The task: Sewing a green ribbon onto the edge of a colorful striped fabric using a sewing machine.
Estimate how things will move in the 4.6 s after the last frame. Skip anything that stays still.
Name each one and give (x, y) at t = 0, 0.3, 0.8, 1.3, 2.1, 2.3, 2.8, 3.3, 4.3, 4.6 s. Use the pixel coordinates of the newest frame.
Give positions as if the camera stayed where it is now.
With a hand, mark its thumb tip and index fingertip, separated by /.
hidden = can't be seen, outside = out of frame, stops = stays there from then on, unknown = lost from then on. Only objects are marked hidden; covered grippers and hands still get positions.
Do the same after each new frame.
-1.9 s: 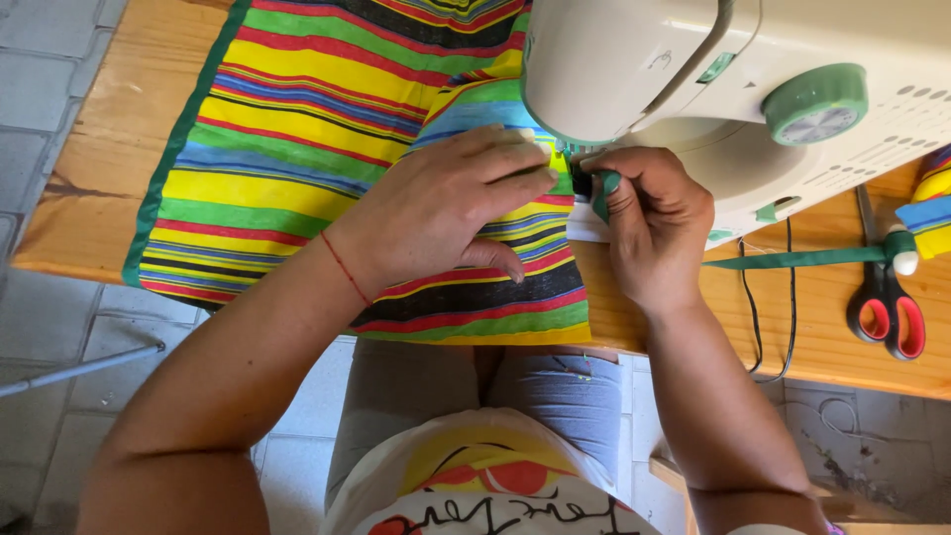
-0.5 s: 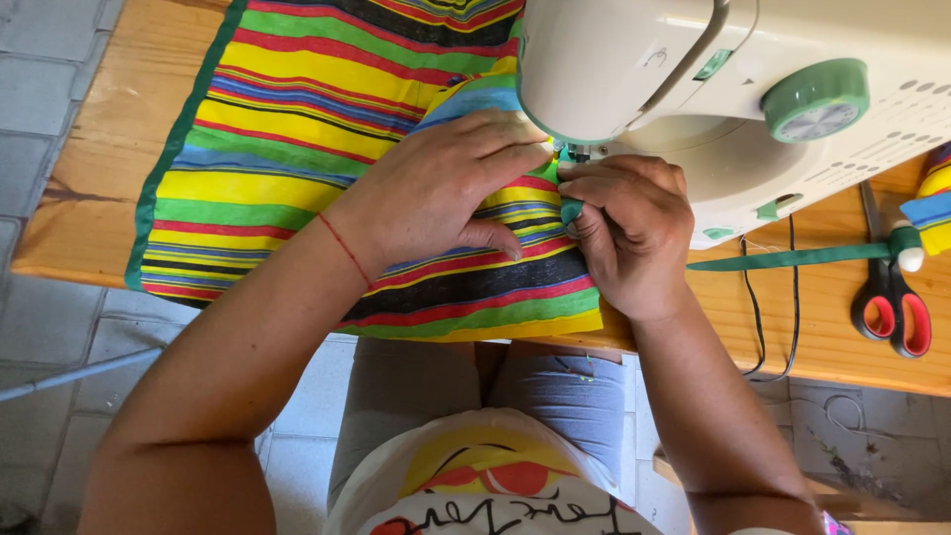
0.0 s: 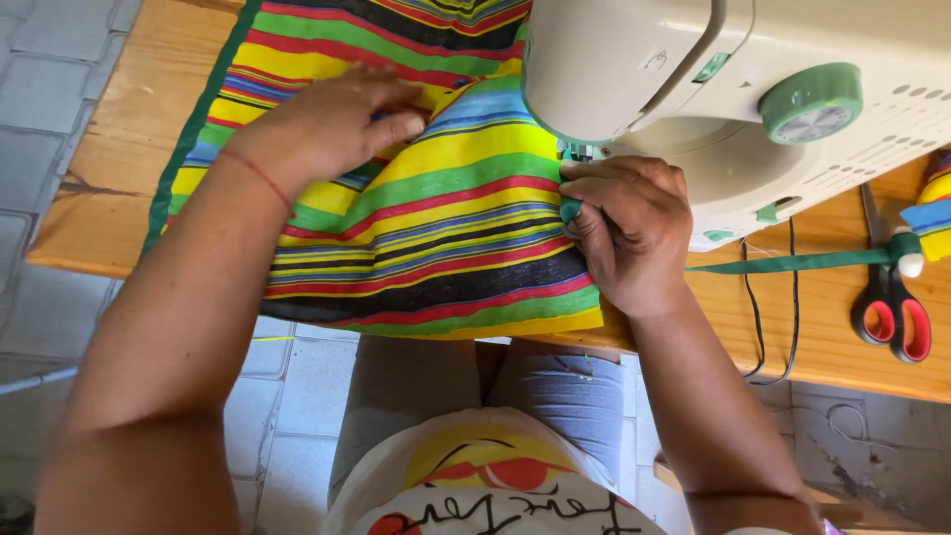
colorful striped fabric: (389, 163) (360, 172) (350, 171) (348, 168) (348, 159) stops
green ribbon: (571, 213) (568, 209) (585, 207) (596, 197) (572, 217) (570, 216) (566, 220) (566, 218) (592, 209) (584, 216)
left hand: (420, 118)/(421, 73) (421, 99)/(428, 38) (512, 241)/(538, 175) (522, 240)/(544, 174) (519, 238)/(544, 149) (520, 234)/(540, 149) (524, 238)/(535, 149) (532, 241)/(534, 145) (524, 276)/(549, 170) (532, 273)/(545, 165)
right hand: (573, 199)/(565, 192) (573, 195)/(565, 192) (584, 193)/(574, 191) (599, 183)/(585, 180) (579, 204)/(567, 197) (577, 205)/(568, 194) (573, 208)/(567, 197) (572, 207)/(567, 195) (595, 203)/(581, 193) (586, 207)/(574, 199)

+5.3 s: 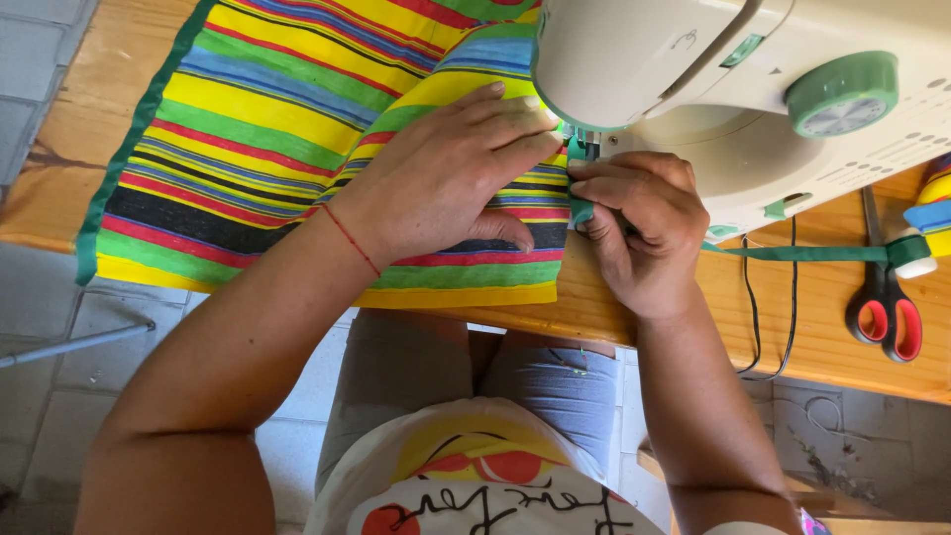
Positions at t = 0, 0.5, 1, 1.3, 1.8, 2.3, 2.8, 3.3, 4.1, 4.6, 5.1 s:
colorful striped fabric: (345, 138) (345, 138) (345, 134) (345, 132) (348, 134) (340, 153) (352, 176) stops
green ribbon: (581, 214) (576, 220) (572, 222) (571, 221) (570, 226) (566, 240) (667, 364) (794, 356) (562, 359) (591, 341) (565, 360)
left hand: (532, 258)/(553, 148) (533, 249)/(554, 142) (533, 243)/(554, 137) (534, 236)/(547, 139) (536, 249)/(553, 148) (525, 291)/(543, 267) (645, 352)/(669, 320) (740, 475)/(739, 494) (581, 443)/(595, 442) (564, 301)/(599, 286) (588, 408)/(589, 410)
right hand: (587, 204)/(577, 190) (583, 209)/(576, 201) (579, 209)/(573, 203) (577, 208)/(571, 202) (581, 220)/(572, 206) (562, 277)/(576, 253) (639, 352)/(642, 355) (795, 406)/(834, 394) (583, 311)/(580, 270) (585, 361)/(579, 319) (596, 259)/(602, 228)

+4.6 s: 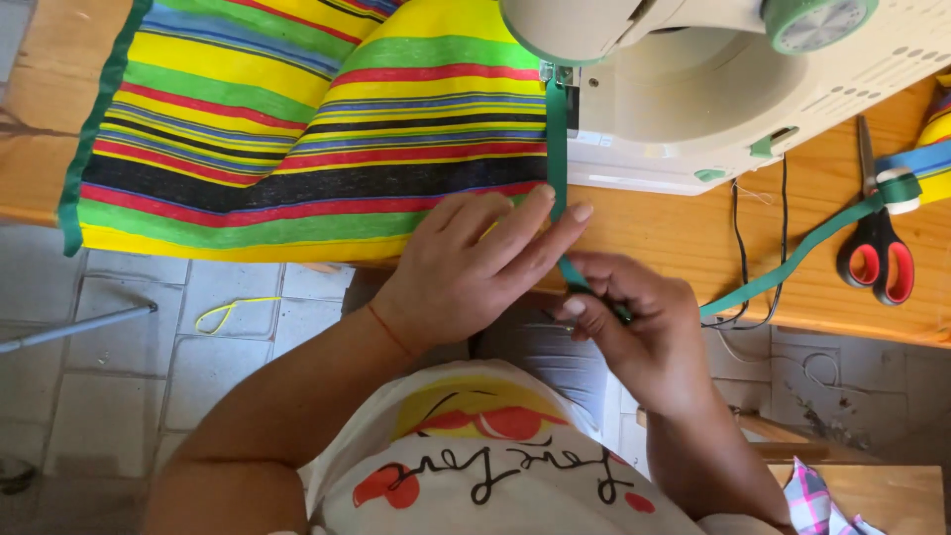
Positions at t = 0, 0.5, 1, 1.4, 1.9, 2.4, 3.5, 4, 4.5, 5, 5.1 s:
colorful striped fabric: (319, 107) (319, 107) (315, 102) (317, 98) (315, 89) (315, 83) (313, 83) (311, 80) (315, 72) stops
green ribbon: (576, 279) (548, 293) (595, 216) (573, 219) (561, 221) (557, 220) (578, 207) (556, 210) stops
left hand: (547, 236)/(581, 217) (572, 339)/(572, 341) (533, 199)/(546, 121) (529, 210)/(534, 127) (510, 176)/(530, 88) (508, 176)/(532, 86) (519, 204)/(531, 102) (519, 188)/(528, 105) (524, 177)/(529, 73) (521, 180)/(513, 80) (520, 181)/(518, 76)
right hand: (570, 300)/(564, 259) (579, 193)/(584, 158) (618, 181)/(584, 150) (585, 173)/(561, 159) (570, 182)/(546, 168) (566, 183)/(544, 167) (601, 160)/(569, 141) (597, 147)/(567, 131) (577, 183)/(546, 158) (575, 177)/(545, 151) (576, 177)/(545, 149)

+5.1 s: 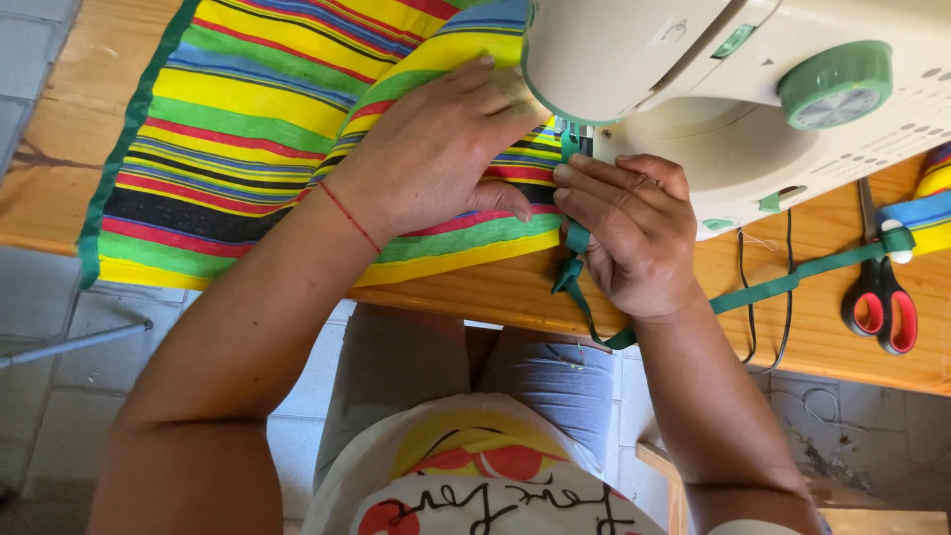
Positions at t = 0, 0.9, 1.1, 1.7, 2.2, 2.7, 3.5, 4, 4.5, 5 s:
left hand: (531, 227)/(532, 128) (530, 249)/(548, 142) (527, 252)/(545, 147) (531, 241)/(545, 132) (533, 231)/(542, 133) (303, 114)/(235, 48) (521, 270)/(546, 172) (531, 270)/(547, 166) (524, 251)/(550, 140) (520, 246)/(551, 136)
right hand: (590, 230)/(558, 200) (638, 169)/(609, 160) (629, 174)/(598, 165) (591, 227)/(560, 196) (586, 219)/(557, 194) (581, 219)/(551, 192) (615, 202)/(590, 172) (584, 224)/(560, 195) (580, 223)/(557, 191) (579, 218)/(556, 188)

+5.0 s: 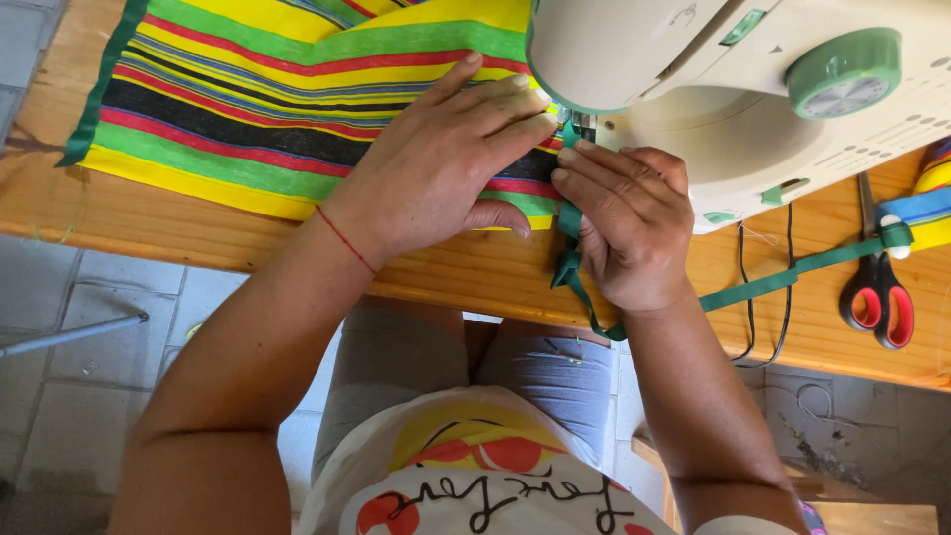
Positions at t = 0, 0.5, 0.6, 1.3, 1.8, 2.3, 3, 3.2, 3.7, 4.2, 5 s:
green ribbon: (568, 260) (568, 260) (567, 260) (572, 278) (553, 278) (544, 274) (544, 272) (544, 272) (543, 271) (542, 271) (563, 267)
left hand: (519, 238)/(551, 126) (515, 232)/(544, 125) (514, 230)/(544, 125) (529, 256)/(554, 144) (530, 260)/(554, 144) (532, 247)/(553, 136) (520, 240)/(549, 133) (518, 237)/(551, 131) (521, 229)/(549, 125) (516, 245)/(550, 129) (532, 250)/(550, 146)
right hand: (579, 208)/(555, 179) (576, 203)/(552, 174) (573, 202)/(552, 173) (630, 197)/(605, 174) (596, 216)/(567, 194) (574, 217)/(555, 198) (573, 212)/(555, 189) (570, 210)/(554, 189) (570, 205)/(553, 184) (567, 207)/(549, 185) (600, 203)/(570, 182)

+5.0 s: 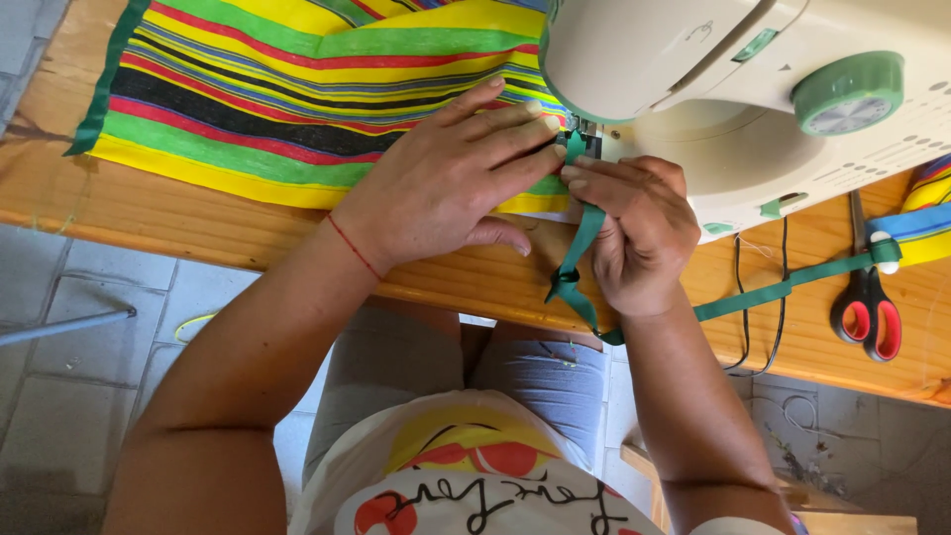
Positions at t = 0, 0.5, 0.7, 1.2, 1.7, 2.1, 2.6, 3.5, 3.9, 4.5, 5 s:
green ribbon: (568, 273) (561, 272) (559, 272) (558, 273) (557, 272) (552, 268) (585, 261) (581, 264) (571, 266) (555, 268) (555, 269)
left hand: (535, 256)/(556, 154) (532, 249)/(558, 143) (526, 245)/(557, 139) (525, 239)/(556, 136) (523, 237)/(556, 133) (523, 240)/(559, 131) (544, 172)/(552, 176) (551, 194)/(548, 190) (566, 214)/(538, 203) (562, 203)/(542, 206) (532, 241)/(557, 147)
right hand: (606, 211)/(576, 190) (586, 214)/(565, 195) (584, 212)/(565, 196) (581, 211)/(562, 192) (577, 210)/(563, 189) (579, 202)/(564, 183) (628, 178)/(604, 162) (618, 192)/(590, 176) (587, 207)/(582, 194) (566, 218)/(573, 208) (596, 211)/(570, 212)

